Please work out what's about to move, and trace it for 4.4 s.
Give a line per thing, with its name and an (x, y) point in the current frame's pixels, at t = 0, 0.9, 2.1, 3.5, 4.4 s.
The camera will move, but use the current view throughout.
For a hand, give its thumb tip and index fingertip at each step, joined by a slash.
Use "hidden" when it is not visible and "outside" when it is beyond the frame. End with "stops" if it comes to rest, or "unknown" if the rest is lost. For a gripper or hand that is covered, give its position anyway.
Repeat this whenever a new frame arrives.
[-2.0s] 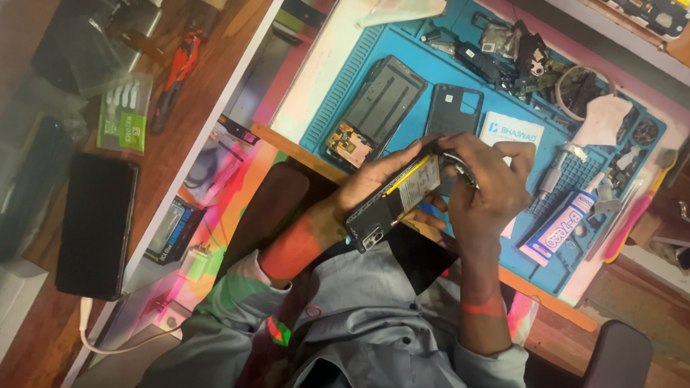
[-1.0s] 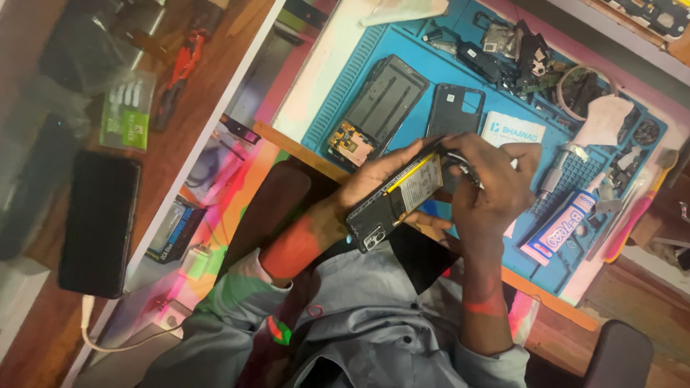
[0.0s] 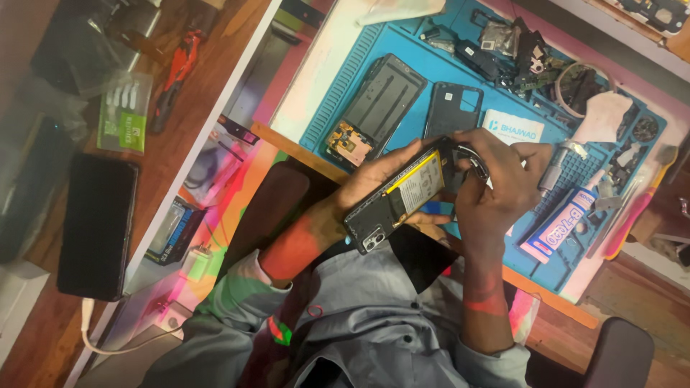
opened black phone with yellow-edged battery: (400, 194) (401, 196) (404, 191) (413, 208) (413, 208)
small black and silver cutting pliers: (472, 160) (475, 159) (525, 161) (456, 173) (461, 170)
left hand: (412, 140)/(454, 143) (413, 140)/(457, 146) (408, 151)/(426, 111) (395, 156)/(448, 141) (398, 153)/(445, 143)
right hand: (480, 165)/(463, 142) (479, 159)/(467, 142) (524, 153)/(511, 138) (457, 178)/(450, 145) (460, 179)/(455, 142)

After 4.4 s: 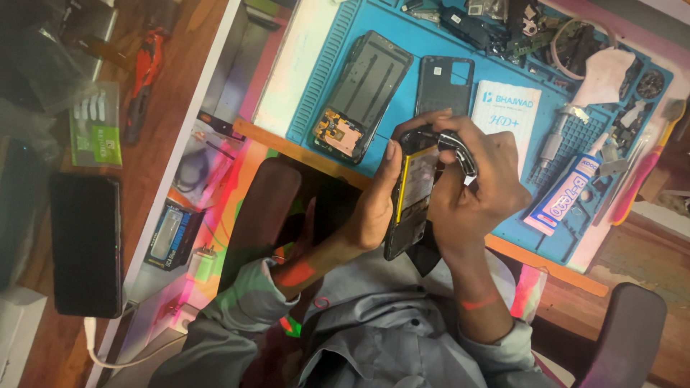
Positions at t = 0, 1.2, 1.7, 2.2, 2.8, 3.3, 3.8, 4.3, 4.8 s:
left hand: (390, 139)/(439, 122) (384, 142)/(436, 122) (385, 144)/(436, 124) (383, 140)/(434, 121) (378, 143)/(434, 115) stops
right hand: (458, 159)/(448, 121) (462, 153)/(454, 121) (453, 150)/(449, 126) (460, 153)/(456, 121) (464, 151)/(459, 115) (456, 149)/(451, 126) (463, 156)/(456, 121) (465, 152)/(461, 120) (467, 155)/(463, 117)

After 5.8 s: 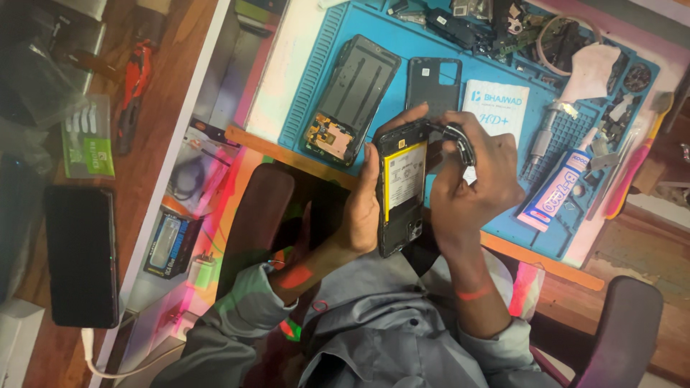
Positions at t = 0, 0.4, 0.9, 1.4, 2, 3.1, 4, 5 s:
opened black phone with yellow-edged battery: (403, 188) (404, 189) (404, 189) (403, 189) (384, 173) (423, 191) (400, 165) (401, 166)
small black and silver cutting pliers: (460, 141) (454, 147) (463, 142) (463, 143) (509, 145) (571, 148) (400, 217) (392, 226)
left hand: (363, 144)/(420, 117) (365, 143)/(422, 118) (365, 144)/(422, 118) (363, 144)/(421, 118) (306, 135)/(375, 94) (410, 140)/(466, 162) (390, 124)/(427, 150) (393, 127)/(404, 155)
right hand: (455, 141)/(456, 116) (457, 152)/(451, 119) (460, 146)/(459, 116) (458, 141)/(458, 116) (512, 143)/(508, 124) (577, 155)/(555, 140) (401, 204)/(389, 192) (382, 211)/(381, 199)

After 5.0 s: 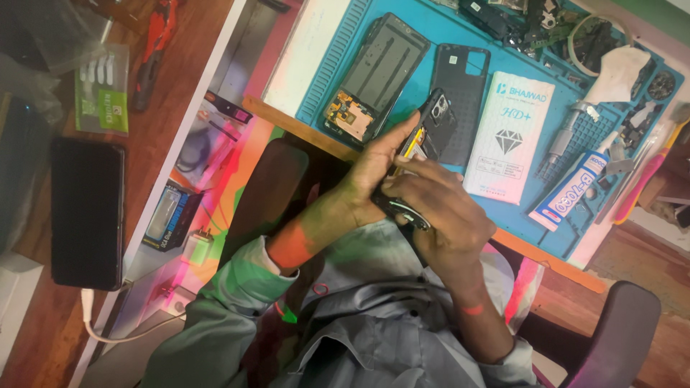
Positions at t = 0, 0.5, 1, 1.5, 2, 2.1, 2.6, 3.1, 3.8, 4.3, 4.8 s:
small black and silver cutting pliers: (405, 211) (417, 195) (419, 192) (419, 193) (416, 196) (424, 184) (426, 184) (426, 183) (429, 183) (434, 170) (438, 167)
left hand: (411, 114)/(420, 143) (414, 117)/(428, 142) (409, 122)/(433, 143) (412, 119)/(436, 141) (412, 119)/(434, 140) (411, 118)/(434, 132) (410, 120)/(439, 134) (409, 117)/(441, 129) (410, 120)/(437, 129) (409, 118)/(432, 130) (403, 124)/(431, 142)
right hand: (395, 196)/(397, 183) (428, 191)/(408, 173) (429, 186)/(412, 168) (422, 180)/(411, 167) (409, 182)/(407, 168) (430, 179)/(415, 159) (430, 175)/(419, 159) (430, 172)/(419, 158) (418, 177)/(419, 157) (451, 175)/(427, 146) (441, 162)/(429, 141)

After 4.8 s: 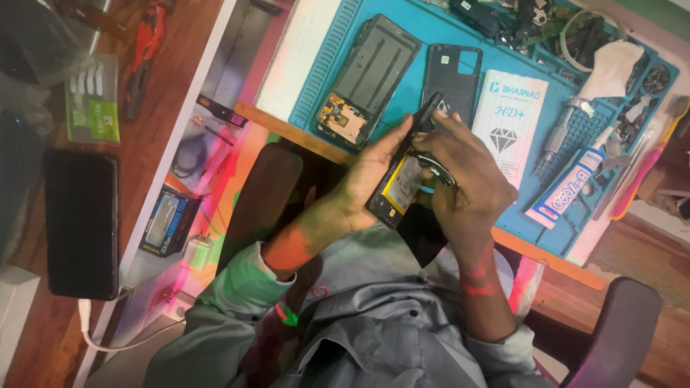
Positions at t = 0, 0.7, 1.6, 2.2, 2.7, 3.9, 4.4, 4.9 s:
small black and silver cutting pliers: (433, 167) (429, 174) (428, 176) (443, 156) (443, 159) (439, 163) (456, 151) (449, 154)
left hand: (398, 124)/(427, 142) (401, 122)/(427, 136) (400, 121)/(423, 138) (398, 120)/(436, 130) (399, 121)/(437, 132) (399, 119)/(439, 130) (401, 122)/(442, 136) (402, 121)/(442, 137)
right hand: (436, 162)/(423, 142) (429, 164)/(420, 145) (426, 166)/(417, 147) (459, 165)/(434, 133) (454, 155)/(434, 131) (453, 159)/(429, 135) (465, 151)/(444, 127) (460, 150)/(438, 131)

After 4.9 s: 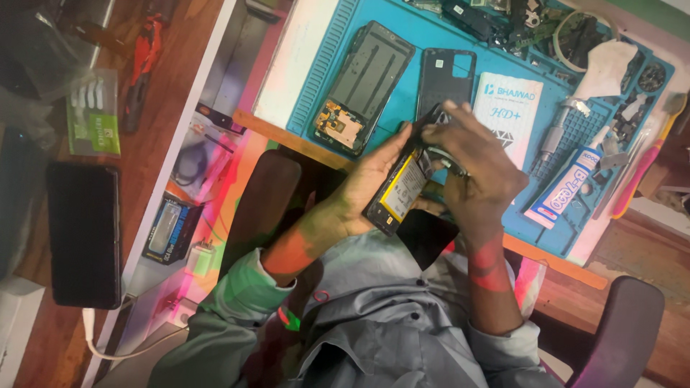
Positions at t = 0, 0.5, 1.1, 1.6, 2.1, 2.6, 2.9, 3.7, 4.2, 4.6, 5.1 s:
small black and silver cutting pliers: (446, 157) (453, 152) (463, 137) (457, 140) (458, 141) (458, 142) (459, 142) (457, 145) (465, 135) (456, 142) (462, 140)
left hand: (400, 125)/(439, 140) (401, 124)/(442, 135) (401, 125)/(447, 140) (400, 124)/(444, 134) (401, 126)/(442, 135) (402, 127)/(443, 132) (402, 125)/(443, 133) (401, 126)/(442, 140) (401, 127)/(442, 155) (400, 129)/(447, 151) (401, 129)/(446, 149)
right hand: (457, 152)/(434, 135) (461, 153)/(441, 128) (474, 144)/(457, 114) (471, 151)/(450, 118) (469, 153)/(449, 118) (468, 145)/(450, 116) (468, 149)/(450, 120) (466, 154)/(447, 124) (472, 137)/(452, 109) (468, 141)/(445, 117) (466, 140)/(450, 114)

